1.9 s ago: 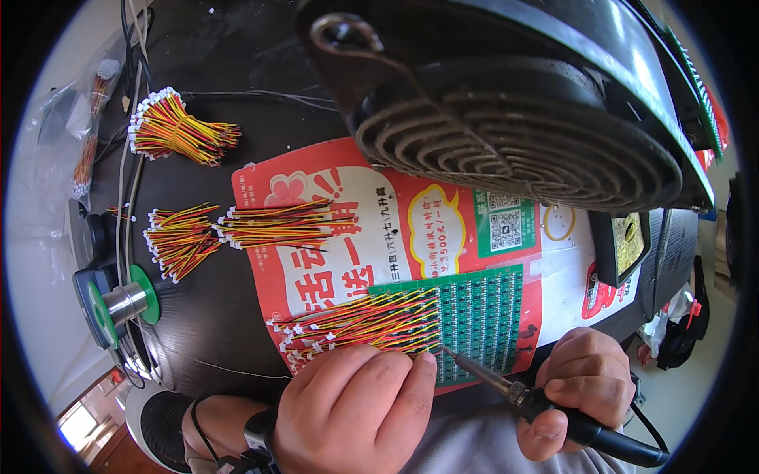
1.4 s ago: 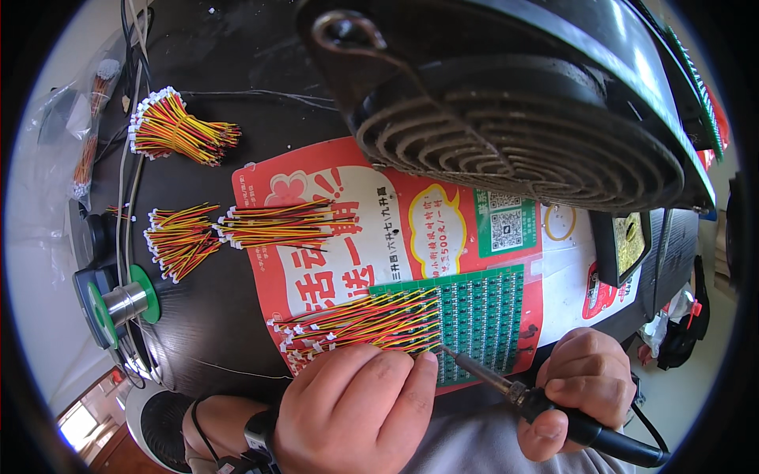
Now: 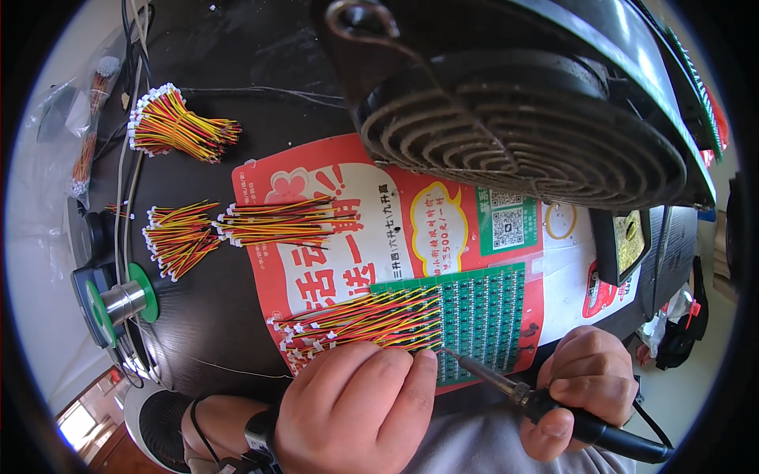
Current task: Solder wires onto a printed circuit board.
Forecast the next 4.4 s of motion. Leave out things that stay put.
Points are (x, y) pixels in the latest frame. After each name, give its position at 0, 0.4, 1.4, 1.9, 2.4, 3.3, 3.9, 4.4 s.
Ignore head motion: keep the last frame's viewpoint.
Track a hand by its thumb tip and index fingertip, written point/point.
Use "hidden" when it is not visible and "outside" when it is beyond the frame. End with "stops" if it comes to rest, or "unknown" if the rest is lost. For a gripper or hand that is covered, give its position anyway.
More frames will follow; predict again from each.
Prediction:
black-handled soldering iron: (543, 408) (537, 407) (560, 401) (562, 399) (564, 396) (561, 395) (566, 401) (567, 416)
red-yellow wire with white connector: hidden hidden hidden hidden (309, 269) (349, 335) (317, 327) (444, 398)
left hand: (403, 373)/(420, 356) (412, 379)/(420, 362) (312, 339)/(321, 319) (270, 267)/(283, 240) (267, 271)/(268, 263) (306, 330)/(321, 312) (360, 365)/(334, 306) (401, 389)/(428, 386)
right hand: (538, 426)/(564, 388) (530, 429)/(556, 387) (573, 417)/(583, 380) (562, 405)/(578, 376) (550, 398)/(580, 378) (546, 397)/(577, 372) (556, 406)/(581, 378) (577, 432)/(590, 393)

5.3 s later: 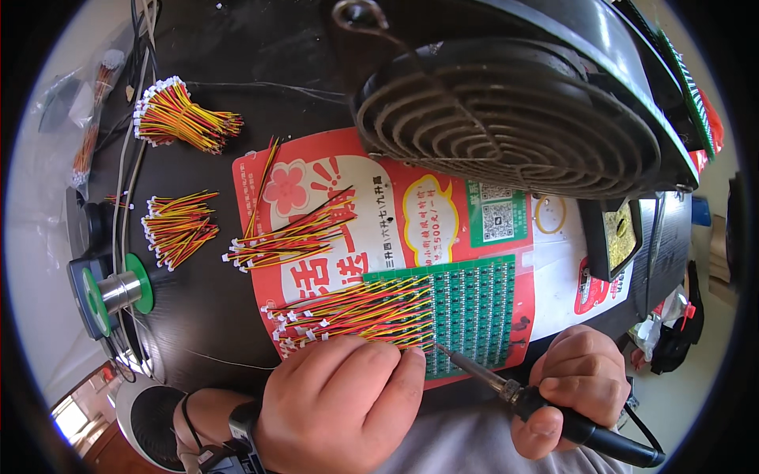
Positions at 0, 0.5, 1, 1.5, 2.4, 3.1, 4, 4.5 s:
black-handled soldering iron: (533, 404) (528, 403) (539, 408) (529, 406) (533, 406) (528, 407) (548, 402) (550, 399)
left hand: (398, 369)/(418, 355) (396, 368)/(417, 354) (400, 370)/(421, 355) (404, 373)/(419, 361) (407, 370)/(415, 361) (402, 376)/(416, 360) (243, 237)/(239, 213) (247, 221)/(251, 196)
right hand: (528, 425)/(551, 387) (519, 424)/(545, 386) (536, 430)/(555, 391) (524, 428)/(549, 388) (530, 427)/(550, 389) (522, 430)/(548, 392) (555, 412)/(568, 381) (551, 407)/(567, 374)

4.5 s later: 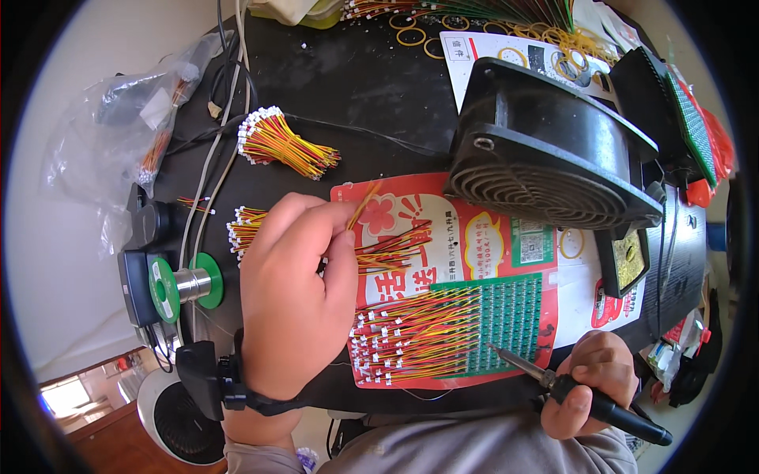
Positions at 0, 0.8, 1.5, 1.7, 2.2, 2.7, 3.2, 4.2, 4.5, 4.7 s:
black-handled soldering iron: (567, 391) (566, 393) (567, 393) (568, 394) (559, 392) (554, 395) (550, 395) (560, 396) (558, 392) (555, 388)
green circuit board panel: (483, 327) (483, 327) (483, 327) (483, 327) (483, 327) (483, 327) (483, 327) (476, 312) stops
red-yellow wire with white connector: (358, 211) (369, 229) (392, 282) (386, 297) (480, 375) (458, 355) (459, 351) (459, 337) (458, 347) (458, 344)
left hand: (336, 238)/(343, 219) (337, 278)/(354, 233) (389, 318)/(389, 259) (407, 323)/(399, 268) (451, 376)/(472, 367) (450, 371)/(463, 363) (448, 376)/(462, 362) (447, 362)/(462, 346) (443, 366)/(462, 353) (441, 365)/(458, 352)
right hand: (568, 396)/(581, 371) (566, 400)/(580, 375) (567, 401)/(580, 377) (567, 401)/(580, 376) (563, 402)/(579, 377) (552, 403)/(567, 381) (547, 405)/(563, 383) (563, 413)/(576, 384) (561, 407)/(576, 380) (555, 404)/(572, 376)

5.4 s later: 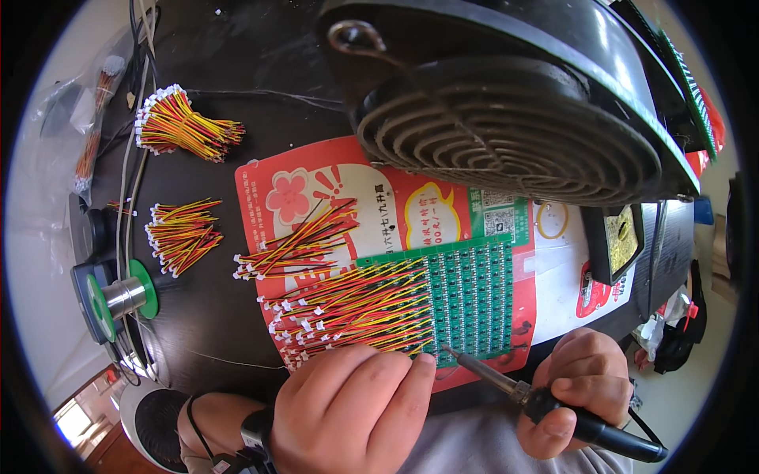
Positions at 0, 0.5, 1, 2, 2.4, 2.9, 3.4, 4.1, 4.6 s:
left hand: (403, 373)/(424, 357) (411, 375)/(429, 354) (407, 375)/(427, 352) (404, 366)/(425, 350) (403, 365)/(423, 352) (404, 367)/(425, 350) (408, 366)/(430, 349) (324, 336)/(337, 321) (235, 279)/(244, 251)
right hand: (551, 427)/(565, 387) (528, 426)/(554, 381) (523, 422)/(548, 381) (526, 424)/(553, 385) (527, 424)/(550, 384) (527, 424)/(549, 386) (548, 433)/(566, 389) (556, 419)/(570, 380) (553, 414)/(568, 376)

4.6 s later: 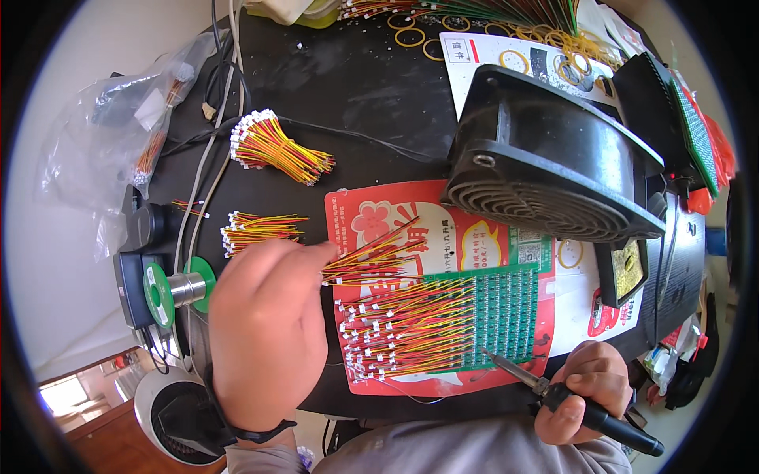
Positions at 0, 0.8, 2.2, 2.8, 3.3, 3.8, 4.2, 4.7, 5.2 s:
black-handled soldering iron: (561, 399) (553, 401) (546, 398) stops
red-yellow wire with white connector: (362, 248) (448, 404) (455, 354) stops
left hand: (312, 283)/(326, 260) (444, 381)/(457, 371) (431, 379)/(451, 359) (441, 374)/(459, 358) (454, 370)/(458, 366) stops
right hand: (564, 406)/(576, 379) (555, 412)/(572, 382) (545, 410)/(561, 386) stops

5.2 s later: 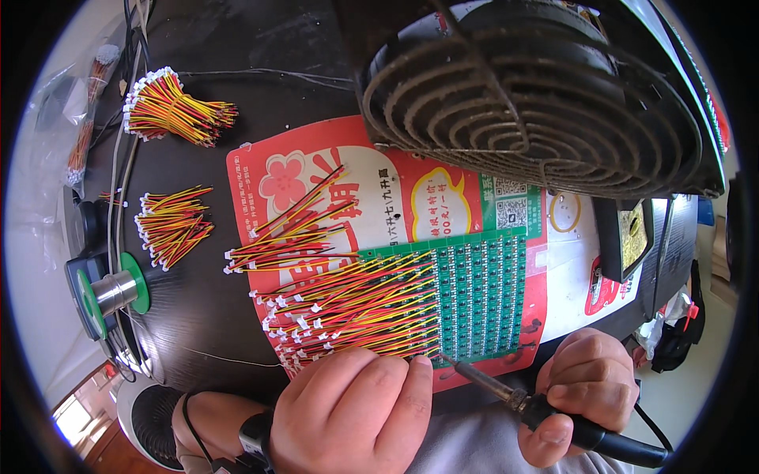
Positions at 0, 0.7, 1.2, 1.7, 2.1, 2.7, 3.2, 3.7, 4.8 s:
black-handled soldering iron: (540, 414) (574, 417) (671, 243) (681, 254) (681, 325) (619, 404) (609, 411) (606, 400) (556, 412)
red-yellow wire with white connector: hidden hidden hidden hidden hidden (291, 210) (267, 290) (302, 275) (426, 351)
left hand: (417, 370)/(420, 365) (404, 373)/(421, 359) (407, 372)/(421, 357) (371, 363)/(376, 342) (244, 261)/(250, 238) (247, 234)/(258, 204) (288, 311)/(292, 306) (354, 347)/(334, 259) (415, 372)/(430, 366)
right hand: (536, 436)/(558, 396) (583, 456)/(599, 395) (664, 289)/(695, 266) (662, 266)/(683, 245) (659, 361)/(691, 316) (585, 442)/(650, 410) (574, 436)/(627, 429) (574, 437)/(629, 392) (548, 441)/(575, 390)

